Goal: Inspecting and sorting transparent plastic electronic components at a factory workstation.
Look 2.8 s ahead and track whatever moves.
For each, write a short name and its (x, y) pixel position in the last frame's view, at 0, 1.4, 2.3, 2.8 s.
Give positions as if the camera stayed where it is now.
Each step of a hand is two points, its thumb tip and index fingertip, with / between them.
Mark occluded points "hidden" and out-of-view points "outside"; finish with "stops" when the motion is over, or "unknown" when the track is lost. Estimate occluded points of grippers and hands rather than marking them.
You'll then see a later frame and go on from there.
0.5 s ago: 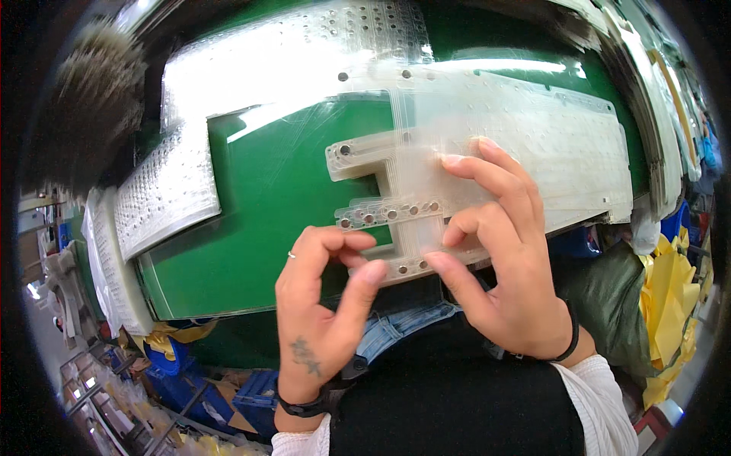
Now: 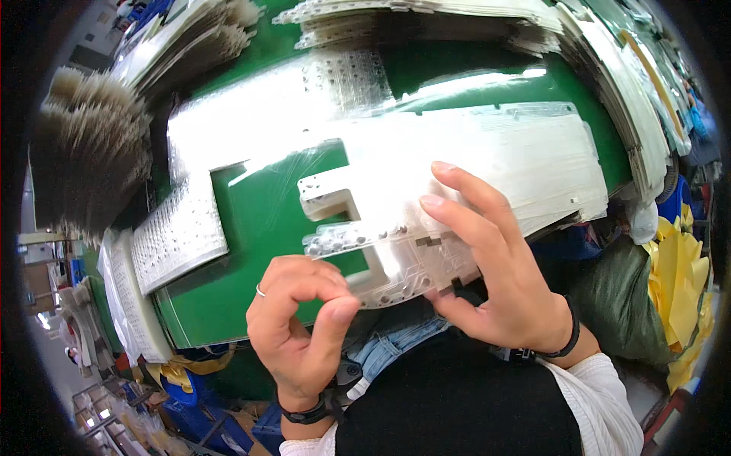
transparent plastic membrane sheet: (459, 188) (524, 171) stops
left hand: (356, 295)/(340, 294) (262, 275)/(246, 257) (264, 275)/(260, 265) (261, 276)/(256, 268)

